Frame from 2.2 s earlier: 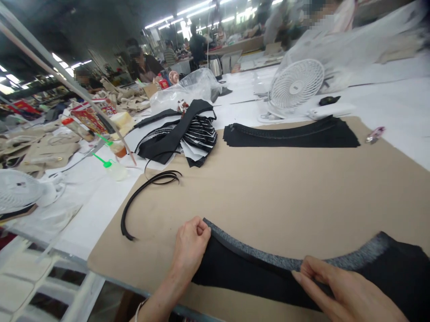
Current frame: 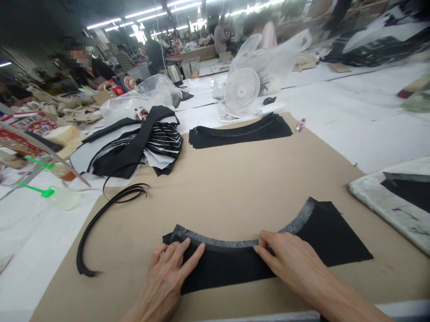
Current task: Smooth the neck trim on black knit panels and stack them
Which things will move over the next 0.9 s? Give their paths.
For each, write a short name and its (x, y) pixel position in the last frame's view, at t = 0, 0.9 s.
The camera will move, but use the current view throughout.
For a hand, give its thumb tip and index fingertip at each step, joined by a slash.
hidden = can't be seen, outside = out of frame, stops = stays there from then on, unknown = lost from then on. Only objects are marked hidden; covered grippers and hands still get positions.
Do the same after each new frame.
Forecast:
thin black trim strip: (235, 251) (252, 251)
left hand: (178, 261)/(203, 246) (237, 278)/(247, 254)
right hand: (264, 245)/(268, 258) (262, 245)/(264, 249)

